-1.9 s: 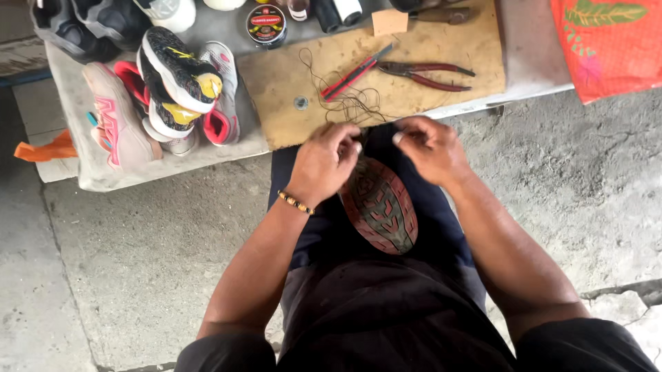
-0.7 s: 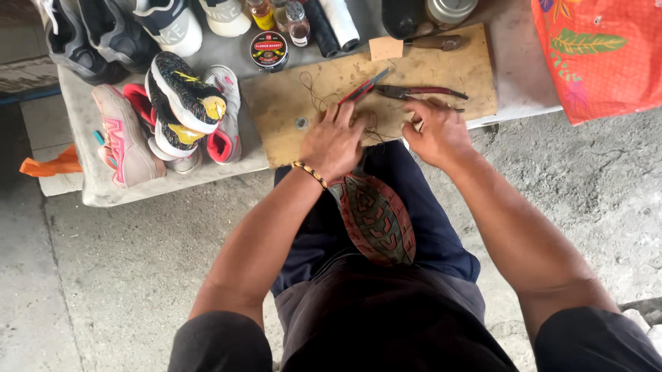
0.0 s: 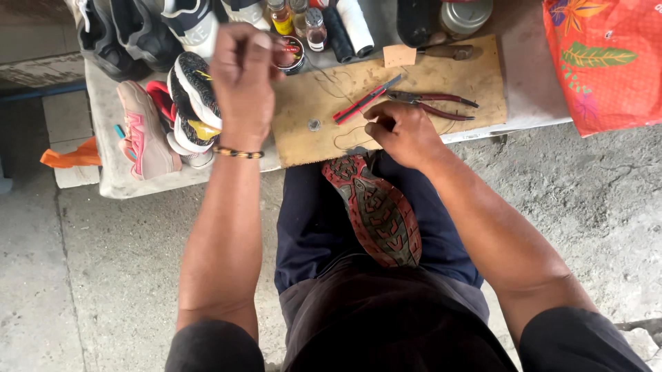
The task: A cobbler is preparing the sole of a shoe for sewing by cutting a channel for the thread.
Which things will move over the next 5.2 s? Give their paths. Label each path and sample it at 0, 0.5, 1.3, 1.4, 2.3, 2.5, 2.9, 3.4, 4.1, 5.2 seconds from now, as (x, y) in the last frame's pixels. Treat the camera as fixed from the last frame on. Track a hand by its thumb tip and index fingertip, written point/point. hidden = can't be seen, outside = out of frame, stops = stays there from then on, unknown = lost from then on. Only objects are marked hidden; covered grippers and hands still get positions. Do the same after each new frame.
red and black soled shoe: (375, 210) (375, 210) (375, 210) (375, 210) (368, 234) (375, 281) (375, 305) (369, 307) (357, 245) (361, 225)
tangled dark thread: (329, 83) (303, 94) (308, 116) (305, 116) (298, 117) stops
left hand: (265, 33)/(261, 39) (265, 49)/(260, 51) (289, 112)/(300, 95) (308, 117)/(308, 97) (349, 205)/(349, 194) (364, 262)/(363, 248) (366, 285)/(361, 272) (363, 293)/(360, 279) (350, 232)/(341, 225) (350, 230)/(346, 220)
right hand: (370, 126)/(367, 119) (360, 134)/(366, 137) (337, 92)/(313, 71) (339, 105)/(325, 78) (372, 191)/(370, 179) (369, 246)/(364, 235) (366, 270)/(362, 261) (362, 277)/(355, 267) (353, 223)/(349, 211) (382, 209)/(382, 200)

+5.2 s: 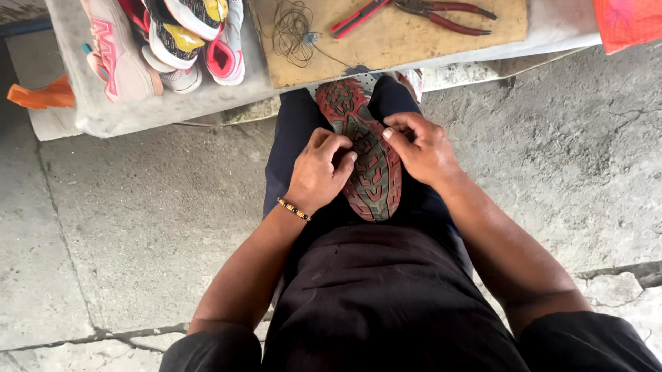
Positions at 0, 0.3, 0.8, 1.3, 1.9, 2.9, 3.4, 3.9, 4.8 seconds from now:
red and black soled shoe: (364, 151) (365, 166) (361, 162) (362, 164) (363, 161) (367, 155) stops
red utility knife: (364, 13) (364, 13) (364, 13) (364, 13) (364, 13) outside outside (368, 13) (384, 23)
red-handled pliers: (439, 12) (439, 12) (439, 12) (439, 12) (439, 12) outside outside outside (433, 19)
left hand: (353, 156)/(348, 145) (356, 166)/(352, 154) (350, 159)/(347, 149) (352, 162)/(350, 152) (349, 137)/(348, 127) (360, 50)/(361, 38) (369, 19)/(360, 7) (364, 40)/(370, 32) (396, 52)/(393, 46)
right hand: (387, 131)/(387, 121) (379, 136)/(378, 128) (378, 135)/(378, 128) (379, 136)/(379, 130) (402, 110)/(397, 101) (417, 14)/(420, 1) (448, 29)/(458, 28) (417, 56)/(408, 71) (416, 77)/(420, 101)

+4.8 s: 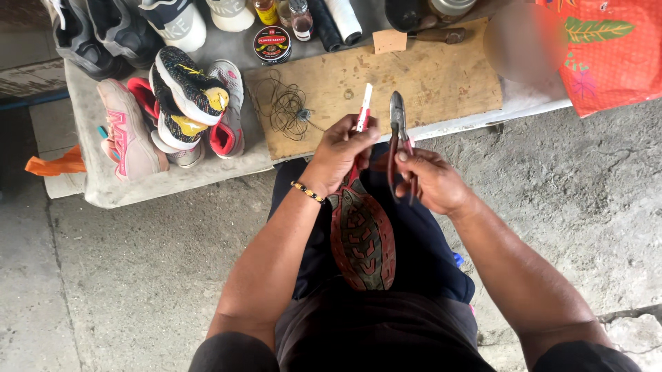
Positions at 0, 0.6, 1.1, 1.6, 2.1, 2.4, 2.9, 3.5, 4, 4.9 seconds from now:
red utility knife: (362, 124) (381, 140) (361, 154) (349, 140) (349, 131) (349, 133) (346, 137) stops
red-handled pliers: (400, 141) (396, 126) (393, 126) (395, 134) (393, 136) (386, 136) (381, 138) (377, 138) (373, 135) (371, 142)
left hand: (379, 133)/(377, 126) (402, 164)/(394, 141) (386, 172)/(379, 155) (349, 143)/(358, 143) (349, 138)/(351, 135) (349, 140)/(352, 135) (346, 145)/(348, 138) (345, 143)/(350, 138) (346, 140)/(350, 141) (344, 147)/(351, 158)
right hand: (399, 154)/(405, 175) (401, 129)/(391, 151) (404, 136)/(404, 162) (388, 131)/(393, 170) (387, 138)/(393, 169) (382, 141)/(379, 160) (375, 148)/(382, 168) (371, 149)/(382, 171) (368, 143)/(378, 169) (362, 152)/(382, 165)

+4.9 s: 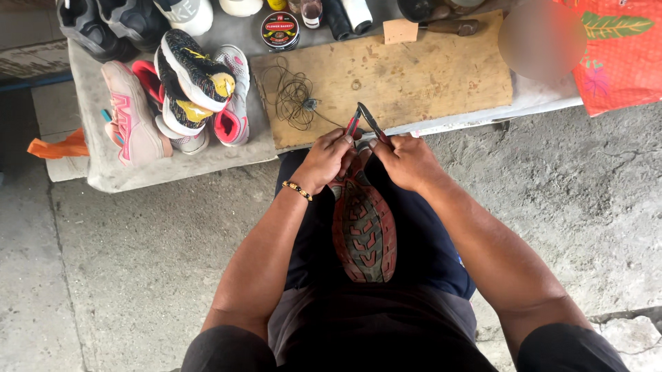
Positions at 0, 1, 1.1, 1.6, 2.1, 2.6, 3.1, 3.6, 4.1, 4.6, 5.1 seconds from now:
red utility knife: (351, 129) (353, 118) (347, 114) (357, 105) (371, 102) (367, 104) (333, 98) (352, 123) (363, 122) (370, 148) (407, 196)
red-handled pliers: (379, 132) (389, 116) (395, 112) (395, 110) (390, 108) (384, 107) (423, 77) (444, 79) (445, 126) stops
left hand: (350, 138)/(357, 148) (355, 126)/(362, 133) (349, 124)/(356, 130) (379, 113)/(373, 121) (383, 128)/(373, 116) (381, 132)/(373, 109) (351, 110)/(343, 119) (358, 128)/(361, 120) (370, 129)/(371, 128) (367, 150)/(370, 158) (323, 228)/(353, 201)
right hand: (369, 143)/(388, 157) (375, 126)/(382, 150) (384, 125)/(390, 149) (395, 102)/(408, 136) (384, 102)/(385, 131) (382, 99)/(394, 133) (420, 94)/(425, 114) (436, 95)/(451, 87) (375, 173)/(382, 135) (384, 178)/(381, 147) (406, 224)/(411, 187)

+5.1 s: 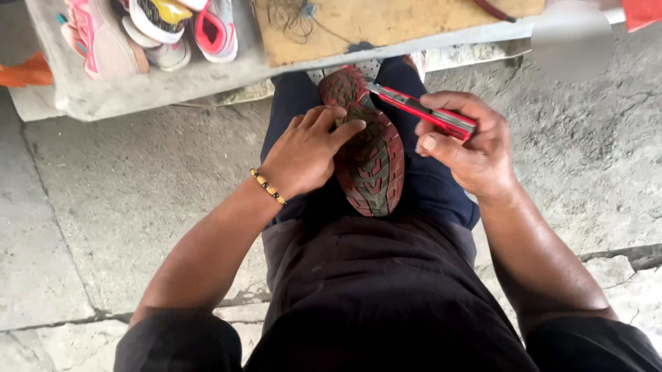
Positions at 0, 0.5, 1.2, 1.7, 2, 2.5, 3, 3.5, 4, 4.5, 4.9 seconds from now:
red utility knife: (422, 110) (470, 133) (471, 133) (462, 133) (460, 132) (459, 136) (468, 154) (462, 131) (462, 134) (460, 147) (469, 153)
left hand: (324, 155)/(358, 124) (383, 202)/(410, 165) (378, 207)/(400, 172) (386, 214)/(396, 170) stops
right hand: (419, 142)/(427, 100) (485, 129)/(457, 118) (436, 126)/(431, 117) (427, 124)/(424, 115) (425, 124)/(423, 116) (428, 129)/(426, 121) (437, 142)/(434, 132) (426, 123)/(423, 114) (428, 126)/(424, 118) (430, 137)/(429, 131) (438, 142)/(436, 134)

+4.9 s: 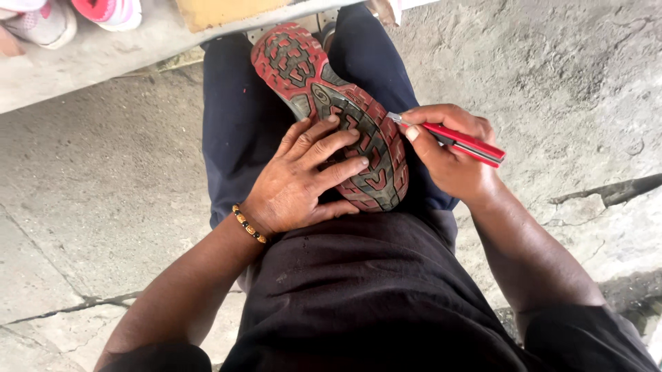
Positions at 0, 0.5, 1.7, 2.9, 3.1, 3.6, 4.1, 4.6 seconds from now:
red utility knife: (448, 137) (464, 130) (450, 139) (446, 126) (444, 122) (445, 123) (438, 115) (441, 119)
right hand: (411, 124)/(409, 114) (423, 113)/(418, 106) (410, 124)/(408, 109) (407, 111)/(406, 100) (408, 110)/(406, 97) (407, 109)/(405, 96) (399, 103)/(398, 90) (403, 107)/(402, 95)

